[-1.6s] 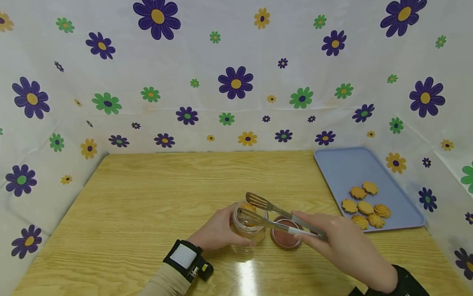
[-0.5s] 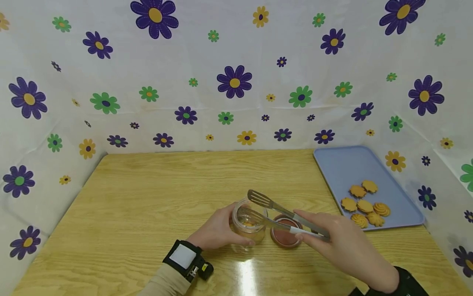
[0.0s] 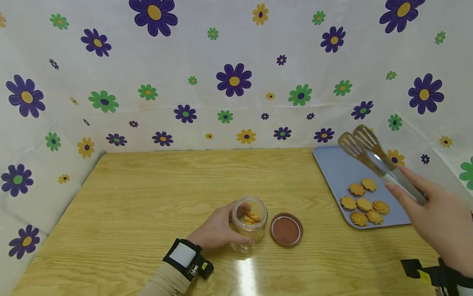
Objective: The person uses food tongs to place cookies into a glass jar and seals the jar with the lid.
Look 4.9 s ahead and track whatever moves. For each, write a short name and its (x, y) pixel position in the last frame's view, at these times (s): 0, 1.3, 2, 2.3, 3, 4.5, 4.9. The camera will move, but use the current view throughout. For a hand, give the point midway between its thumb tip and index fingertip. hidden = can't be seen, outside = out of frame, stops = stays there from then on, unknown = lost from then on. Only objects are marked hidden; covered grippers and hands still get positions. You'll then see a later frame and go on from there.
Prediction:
metal tongs with grey handles: (382, 164) (387, 196) (354, 171) (313, 187) (282, 220) (379, 194) (375, 202)
scalloped golden cookie: (369, 185) (375, 181) (329, 145) (281, 164) (250, 205) hidden hidden
right hand: (376, 172) (384, 207) (350, 179) (314, 195) (283, 221) (374, 200) (372, 206)

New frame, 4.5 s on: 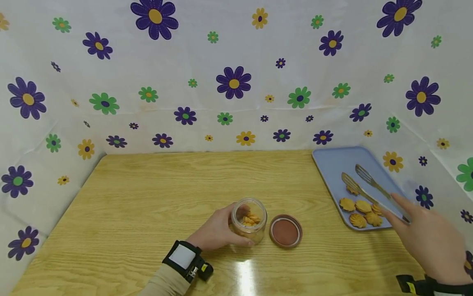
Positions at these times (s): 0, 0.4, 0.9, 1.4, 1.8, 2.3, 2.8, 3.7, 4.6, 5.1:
metal tongs with grey handles: (378, 196) (373, 203) (376, 202) (376, 196) (364, 175) (312, 193) (281, 220) (294, 212) (373, 217) (375, 216)
flower-shaped brown cookie: (353, 189) (353, 189) (356, 187) (361, 178) (341, 149) (281, 168) (249, 201) hidden hidden hidden
right hand: (373, 202) (370, 207) (371, 205) (371, 203) (359, 186) (313, 202) (281, 221) (295, 214) (368, 220) (371, 219)

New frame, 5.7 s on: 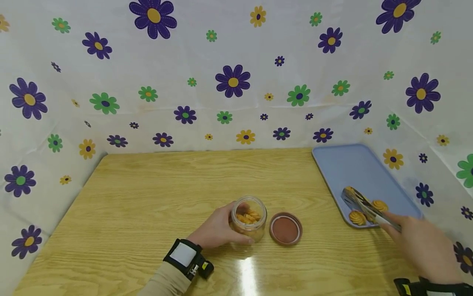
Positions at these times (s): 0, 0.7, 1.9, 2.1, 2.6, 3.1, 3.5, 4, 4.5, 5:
metal tongs with grey handles: (371, 210) (344, 188) (266, 183) (268, 178) (308, 165) (288, 207) (313, 190) (392, 192) (386, 211) (382, 200)
scalloped golden cookie: (350, 193) (314, 161) (245, 178) (247, 168) (270, 139) (253, 191) (245, 217) stops
round golden cookie: (362, 202) (362, 202) (362, 202) (362, 202) (362, 202) (362, 202) (362, 202) (362, 202) (363, 198) (361, 183)
right hand: (367, 216) (341, 193) (263, 184) (267, 180) (311, 176) (290, 209) (315, 195) (387, 196) (381, 216) (376, 206)

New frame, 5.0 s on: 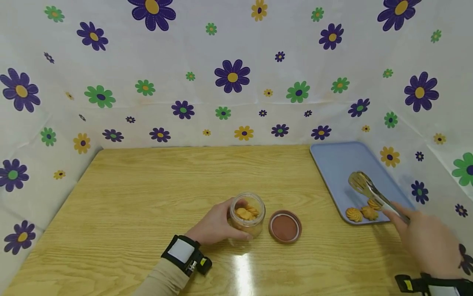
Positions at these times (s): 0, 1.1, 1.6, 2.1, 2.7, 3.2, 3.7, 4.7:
metal tongs with grey handles: (378, 197) (284, 205) (290, 196) (386, 176) (404, 217) (397, 214) (386, 210) (296, 195)
round golden cookie: (358, 180) (253, 193) (248, 203) stops
round swirl cookie: (375, 203) (375, 203) (375, 203) (375, 203) (375, 203) (380, 199) (371, 194) (264, 179)
right hand: (373, 203) (285, 207) (291, 201) (381, 183) (401, 225) (392, 220) (382, 215) (298, 199)

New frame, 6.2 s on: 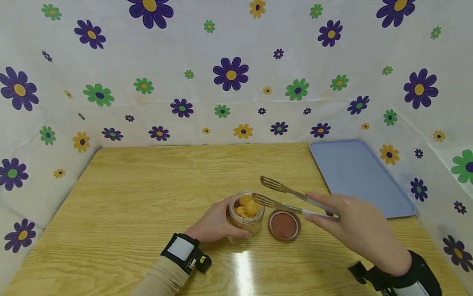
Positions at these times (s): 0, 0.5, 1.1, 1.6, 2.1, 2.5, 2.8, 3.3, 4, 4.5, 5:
metal tongs with grey handles: (297, 202) (279, 195) (401, 200) (402, 222) (397, 217) (393, 213) (390, 211) (370, 190) (283, 206) (291, 199) (383, 191)
leaf-shaped ridged cookie: (368, 210) (368, 210) (368, 210) (368, 209) (368, 205) (368, 202) (370, 197) (343, 171) (248, 198) (244, 206) (244, 206)
right hand: (294, 202) (279, 195) (395, 203) (399, 228) unknown

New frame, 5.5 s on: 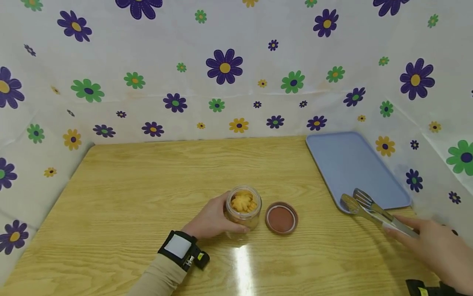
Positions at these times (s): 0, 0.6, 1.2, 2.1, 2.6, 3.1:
metal tongs with grey handles: (381, 215) (378, 203) (305, 190) (311, 177) (332, 176) (313, 193)
shell-shaped ridged cookie: (352, 203) (350, 188) (268, 177) (250, 201) stops
right hand: (375, 217) (370, 206) (305, 192) (308, 181) (328, 182) (310, 198)

